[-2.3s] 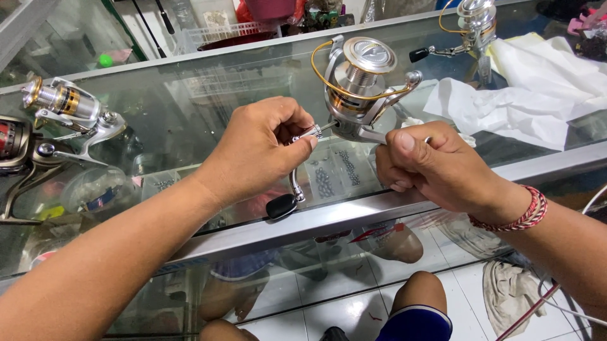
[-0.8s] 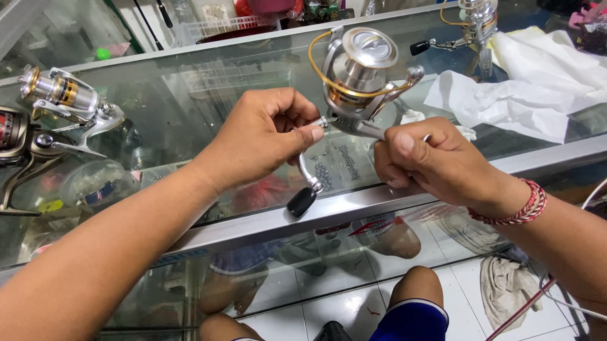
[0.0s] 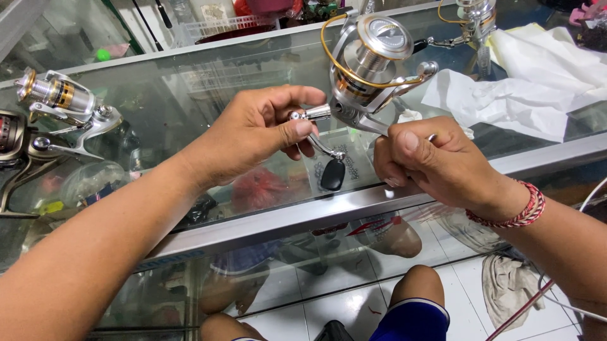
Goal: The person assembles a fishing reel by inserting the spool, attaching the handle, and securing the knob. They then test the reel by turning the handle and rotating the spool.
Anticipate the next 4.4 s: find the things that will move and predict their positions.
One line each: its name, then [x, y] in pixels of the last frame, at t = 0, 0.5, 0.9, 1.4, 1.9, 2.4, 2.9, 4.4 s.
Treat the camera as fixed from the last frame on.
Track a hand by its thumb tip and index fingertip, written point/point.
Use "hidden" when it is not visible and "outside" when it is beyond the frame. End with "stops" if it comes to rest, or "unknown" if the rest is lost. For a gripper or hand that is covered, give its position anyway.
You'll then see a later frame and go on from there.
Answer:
silver spinning reel with gold bail: [372, 72] [364, 74] [357, 77] [360, 75] [359, 72] [355, 81] [337, 86] [300, 89]
silver reel handle with black grip: [321, 145] [288, 178] [312, 124] [316, 119] [283, 179] [298, 175] hidden [237, 158]
left hand: [312, 130]/[323, 99] [314, 124]/[329, 117] [311, 130]/[319, 118] [314, 121]/[321, 119] [314, 113]/[324, 109] [341, 130]/[354, 104] [369, 133]/[315, 27] [310, 130]/[300, 42]
right hand: [401, 138]/[424, 173] [395, 142]/[408, 180] [383, 153]/[394, 192] [381, 150]/[397, 187] [379, 155]/[405, 181] [371, 178]/[394, 194] [362, 207]/[349, 201] [328, 106]/[327, 94]

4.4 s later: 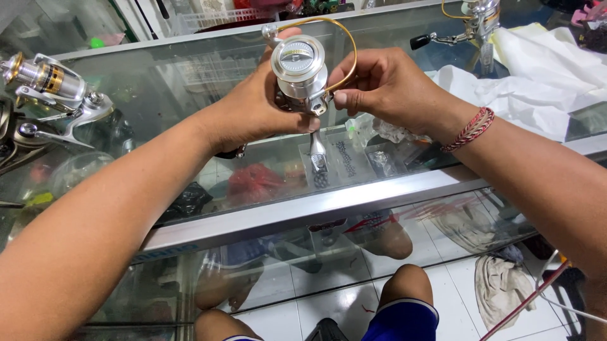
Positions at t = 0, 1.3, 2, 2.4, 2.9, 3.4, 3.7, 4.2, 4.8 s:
left hand: [313, 124]/[304, 35] [318, 124]/[296, 30] [316, 120]/[303, 34] [320, 121]/[310, 52] [321, 123]/[314, 56] stops
right hand: [331, 101]/[330, 89] [326, 108]/[322, 96] [325, 104]/[339, 113] [332, 114]/[329, 89] [329, 115]/[323, 102] [331, 111]/[331, 92] [329, 100]/[318, 98] [334, 111]/[333, 92] [330, 105]/[346, 121]

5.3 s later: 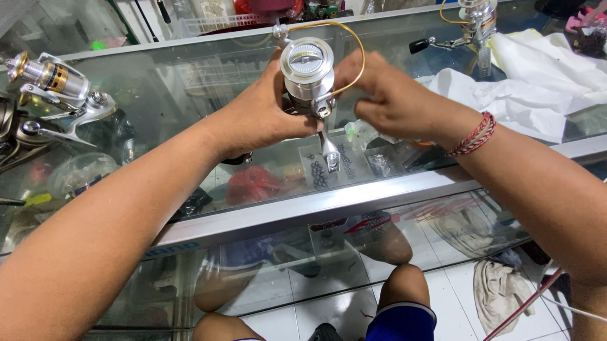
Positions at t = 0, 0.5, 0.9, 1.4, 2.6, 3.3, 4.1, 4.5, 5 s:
silver reel handle with black grip: [244, 157] [244, 158] [244, 157] [245, 158] [245, 159] [250, 162] [256, 160] stops
left hand: [323, 127]/[321, 60] [323, 127]/[321, 60] [323, 128]/[324, 62] [324, 129]/[321, 60] [321, 126]/[324, 64] [328, 122]/[307, 27] [329, 120]/[315, 41] [327, 116]/[300, 22] [328, 115]/[299, 21]
right hand: [367, 104]/[318, 95] [363, 107]/[339, 91] [361, 117]/[334, 115] [361, 116]/[325, 96] [360, 117]/[323, 94] [334, 108]/[325, 97] [337, 108]/[336, 109] [338, 112]/[339, 97] [336, 113]/[339, 96]

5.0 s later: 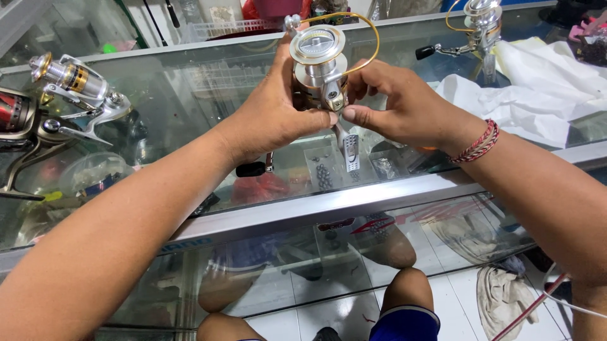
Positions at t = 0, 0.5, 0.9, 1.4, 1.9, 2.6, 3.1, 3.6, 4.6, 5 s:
right hand: [344, 116]/[347, 99] [344, 109]/[348, 97] [346, 104]/[354, 114] [345, 105]/[352, 111] [345, 112]/[344, 104] [346, 105]/[346, 107] [346, 105]/[340, 101] [342, 111]/[347, 99] [341, 117]/[341, 100] [348, 103]/[343, 104]

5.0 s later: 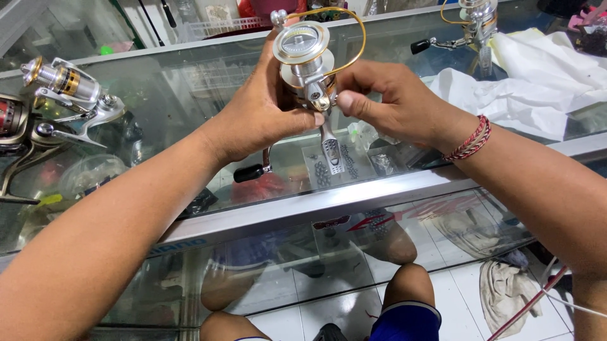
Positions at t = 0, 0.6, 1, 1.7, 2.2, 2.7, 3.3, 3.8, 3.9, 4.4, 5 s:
silver spinning reel with gold bail: [307, 73] [310, 73] [309, 72] [311, 73] [309, 70] [316, 76] [314, 76] [310, 76] [311, 74] [306, 71] [320, 70]
silver reel handle with black grip: [266, 156] [266, 157] [267, 157] [271, 156] [270, 155] [272, 158] [266, 159] [262, 159] [262, 160] [264, 163] [282, 164]
left hand: [323, 120]/[306, 24] [323, 120]/[302, 19] [322, 120]/[305, 21] [325, 118]/[308, 19] [324, 119]/[303, 18] [327, 121]/[312, 24] [323, 125]/[313, 25] [319, 125]/[309, 24] [322, 123]/[309, 20] [318, 120]/[301, 19] [332, 109]/[318, 27]
right hand: [340, 101]/[336, 102] [336, 108]/[343, 109] [339, 112]/[338, 88] [337, 104]/[343, 109] [338, 109]/[350, 109] [339, 111]/[350, 109] [339, 112]/[346, 121] [340, 111]/[349, 116] [343, 107]/[350, 114] [365, 108]/[373, 112] [368, 173]/[343, 176]

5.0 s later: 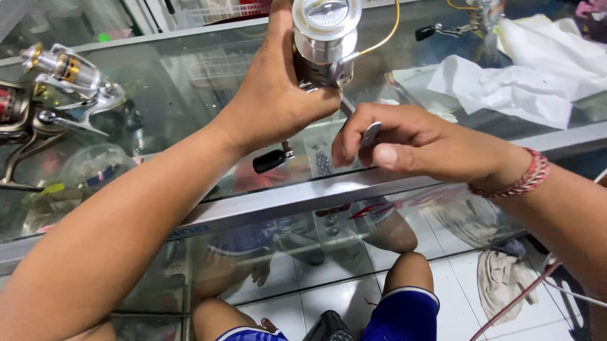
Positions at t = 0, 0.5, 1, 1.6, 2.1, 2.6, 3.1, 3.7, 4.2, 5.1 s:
silver spinning reel with gold bail: [325, 47] [443, 28] [448, 21] [429, 39] [421, 33] [445, 25] [384, 37] [326, 39] [336, 41] [327, 24]
silver reel handle with black grip: [285, 149] [385, 97] [380, 96] [338, 72] [363, 98] [354, 82] [324, 147] [278, 144] [281, 148] [295, 140]
left hand: [337, 91]/[323, 2] [367, 183]/[334, 159] [410, 137]/[338, 127] [305, 59]/[286, 62] [358, 132]/[330, 134] [330, 122]/[304, 120] [418, 98]/outside [354, 58]/[359, 61] [366, 59]/[335, 89] [358, 48]/[337, 23]
right hand: [375, 156]/[348, 160] [468, 92]/[492, 125] [464, 96]/[484, 132] [468, 108]/[484, 139] [437, 113]/[464, 141] [457, 100]/[461, 140] [376, 140]/[414, 163] [357, 88]/[355, 80] [364, 88]/[377, 96] [362, 128]/[349, 127]

